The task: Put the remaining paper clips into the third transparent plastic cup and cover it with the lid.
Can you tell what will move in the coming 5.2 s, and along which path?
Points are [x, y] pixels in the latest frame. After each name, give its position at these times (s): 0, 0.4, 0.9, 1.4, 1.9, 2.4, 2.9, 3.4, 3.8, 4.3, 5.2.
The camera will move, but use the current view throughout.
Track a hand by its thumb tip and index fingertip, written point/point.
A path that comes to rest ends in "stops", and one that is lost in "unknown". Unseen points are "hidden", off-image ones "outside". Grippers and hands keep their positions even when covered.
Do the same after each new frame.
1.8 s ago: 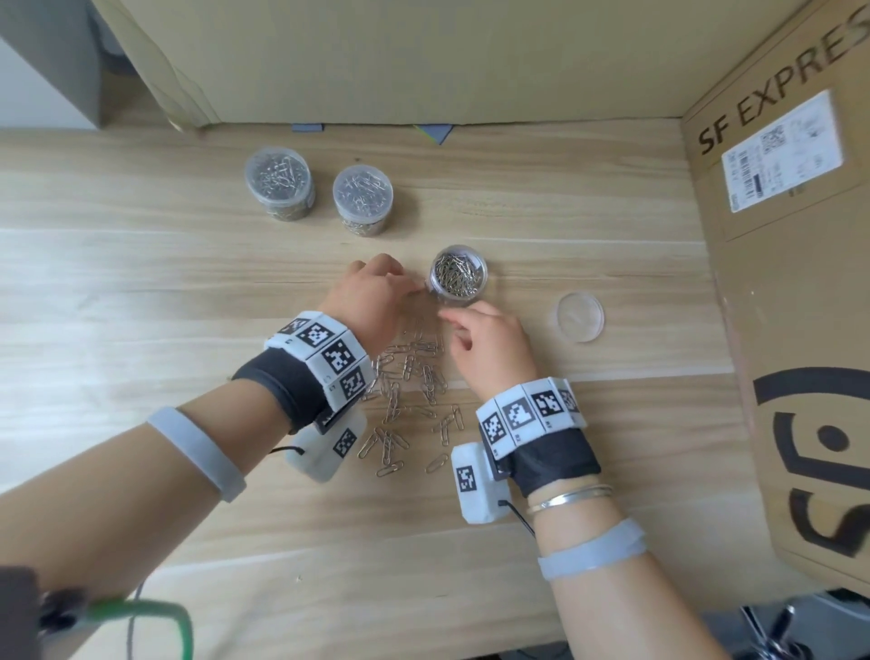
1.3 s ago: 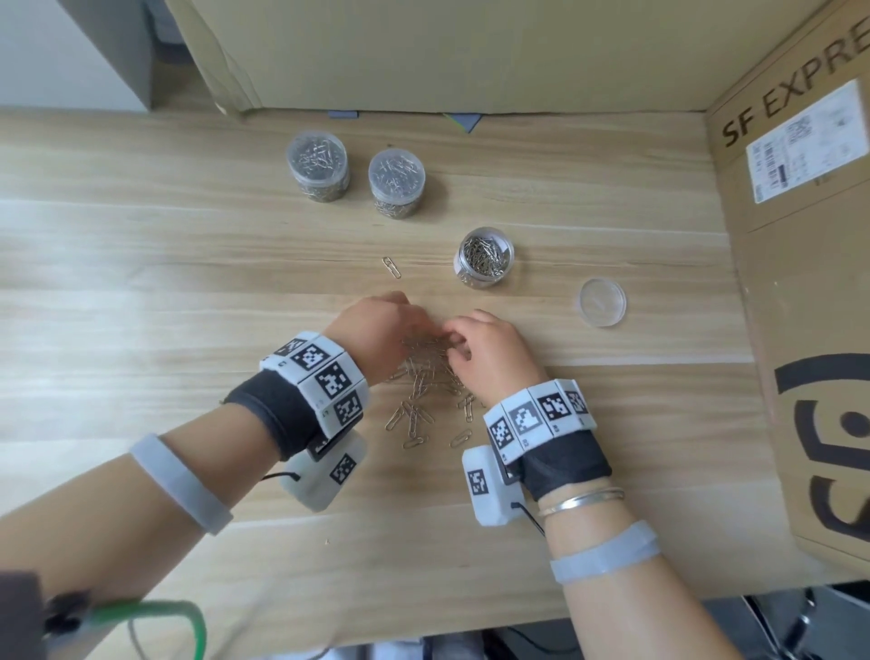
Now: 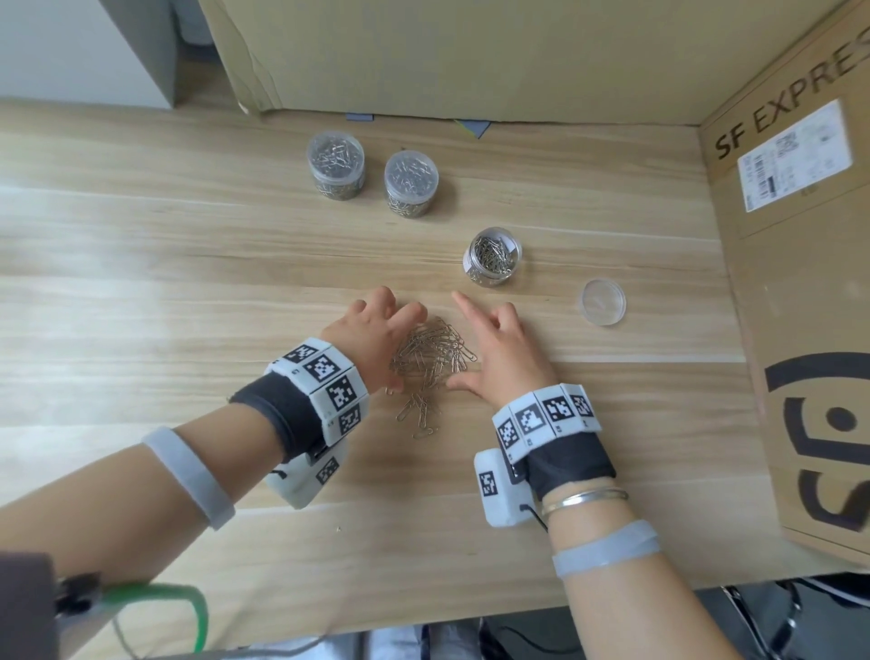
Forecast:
bunch of silver paper clips: [431, 358] [431, 365] [439, 337] [446, 333] [458, 328] [458, 328] [458, 328] [458, 328] [458, 328] [434, 351] [429, 346]
left hand: [408, 394]/[420, 316] [425, 418]/[421, 321] [419, 341]/[421, 309] [426, 330]/[426, 316] [455, 261]/[458, 255] [491, 236]/[493, 228] [500, 238]/[504, 222] [453, 235]/[462, 244] [419, 290]/[424, 292] [395, 399]/[417, 321] [397, 371]/[413, 322]
right hand: [441, 388]/[455, 291] [422, 417]/[440, 305] [445, 351]/[438, 322] [450, 341]/[446, 329] [509, 261]/[506, 256] [538, 236]/[533, 233] [534, 281]/[522, 278] [506, 307]/[479, 295] [466, 339]/[448, 336] [467, 379]/[477, 347] [441, 361]/[466, 327]

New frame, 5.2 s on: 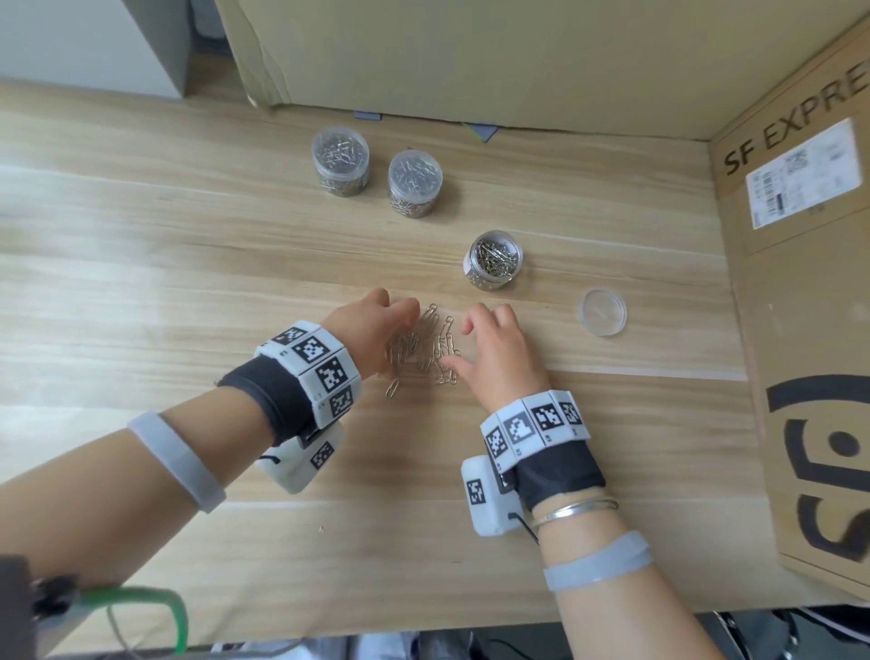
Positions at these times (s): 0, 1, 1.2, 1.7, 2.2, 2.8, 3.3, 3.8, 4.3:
transparent plastic cup: [493, 260] [493, 260] [493, 260] [493, 260] [493, 260] [453, 260] [410, 270] stops
bunch of silver paper clips: [424, 346] [435, 334] [437, 332] [451, 324] [451, 324] [451, 324] [425, 332] stops
left hand: [391, 370]/[410, 322] [420, 328]/[423, 317] [414, 323]/[421, 319] [456, 259]/[468, 261] [507, 242]/[509, 232] [432, 270]/[464, 222] [402, 295]/[410, 237] [402, 312]/[404, 248] [401, 311]/[404, 247]
right hand: [436, 363]/[463, 330] [450, 335]/[435, 320] [459, 331]/[448, 329] [504, 261]/[499, 248] [550, 259]/[542, 239] [487, 266]/[470, 240] [424, 365]/[427, 306] [446, 324]/[438, 322] [408, 268]/[414, 249]

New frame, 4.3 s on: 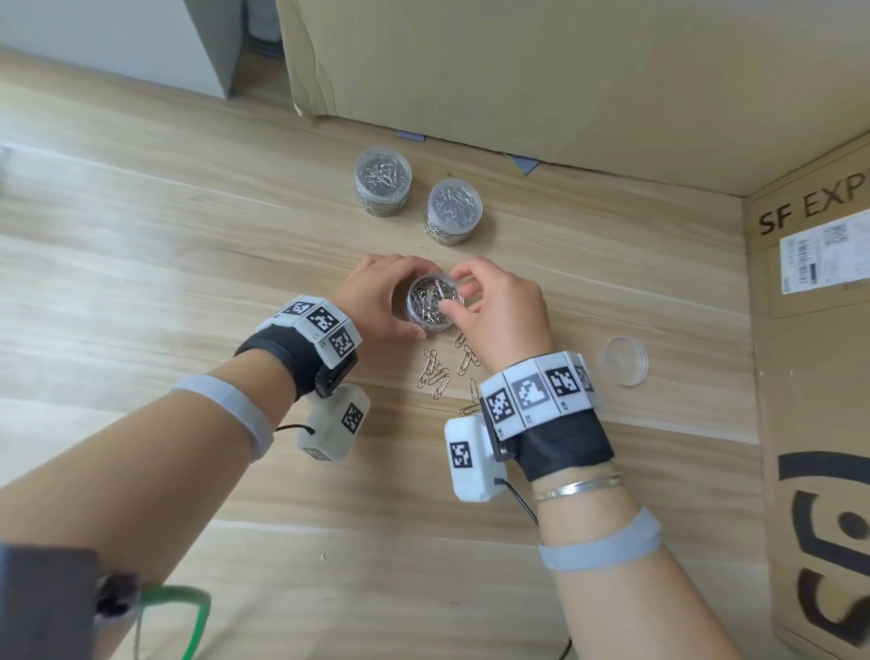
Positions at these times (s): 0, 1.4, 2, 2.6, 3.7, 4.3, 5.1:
bunch of silver paper clips: [446, 370] [446, 370] [444, 348] [445, 383] [445, 383] [454, 388] [463, 370]
right hand: [441, 302]/[449, 282] [454, 324]/[458, 316] [426, 352]/[451, 323] [457, 337]/[458, 332] [441, 355]/[441, 361] [433, 390]/[473, 356] [452, 389]/[455, 361]

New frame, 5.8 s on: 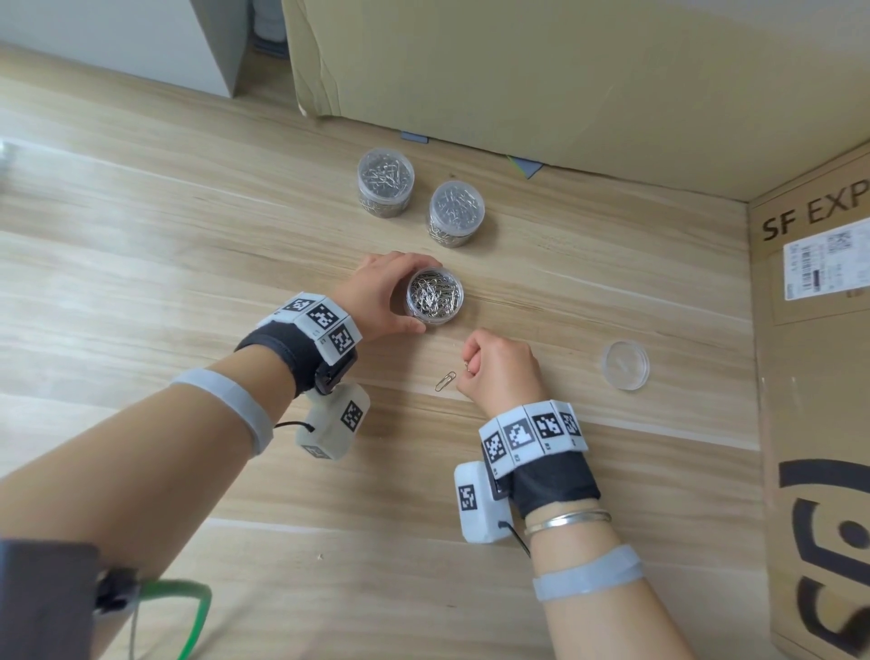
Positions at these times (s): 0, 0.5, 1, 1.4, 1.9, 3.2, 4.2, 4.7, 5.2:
transparent plastic cup: [434, 297] [430, 298] [435, 297] [434, 296] [435, 296] [453, 300] [528, 305] [526, 298] [512, 310]
round transparent lid: [625, 365] [625, 365] [625, 365] [625, 365] [625, 365] hidden [590, 292] [545, 293] [524, 308]
bunch of silver paper clips: [459, 373] [436, 288] [464, 381] [453, 374] [449, 361] hidden hidden hidden hidden
left hand: [426, 330]/[436, 265] [426, 330]/[434, 264] [426, 329]/[436, 264] [426, 329]/[436, 264] [426, 330]/[436, 265] [448, 331]/[456, 268] [531, 344]/[526, 282] [531, 333]/[528, 272] [511, 346]/[517, 283]
right hand: [467, 370]/[462, 360] [437, 284]/[440, 276] [483, 353]/[489, 369] [459, 377]/[453, 350] [459, 363]/[450, 356] [555, 337]/[558, 310] [566, 303]/[598, 291] [528, 322]/[545, 278] [512, 341]/[517, 271]

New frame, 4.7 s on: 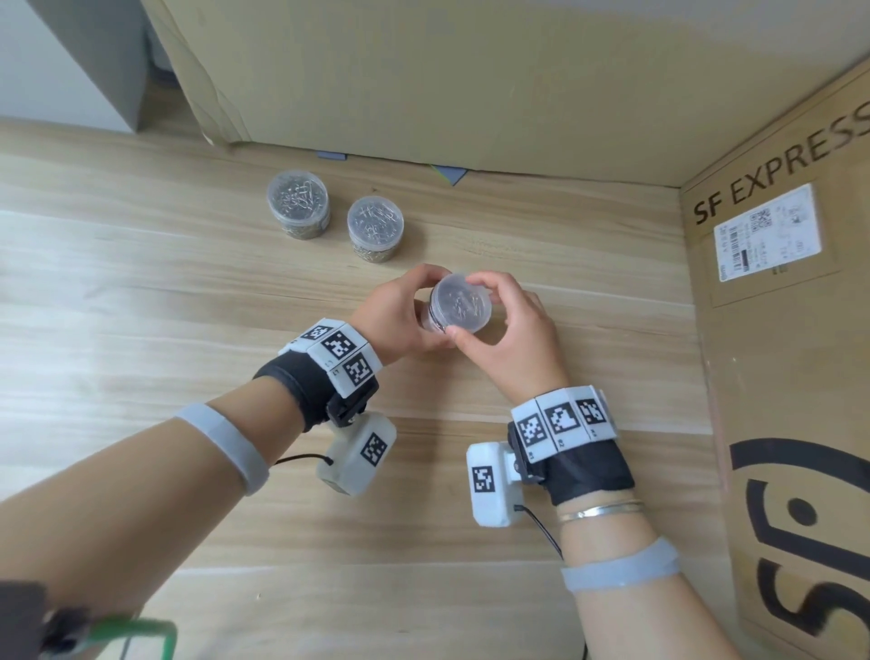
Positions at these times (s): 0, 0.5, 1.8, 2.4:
transparent plastic cup: [451, 308] [440, 320] [436, 294] [440, 242]
round transparent lid: [462, 302] [447, 318] [443, 288] [443, 235]
left hand: [458, 342]/[452, 281] [441, 357]/[443, 292] [438, 335]/[439, 268] [384, 292]/[403, 284]
right hand: [449, 333]/[462, 287] [439, 352]/[438, 282] [422, 301]/[453, 269] [431, 256]/[444, 217]

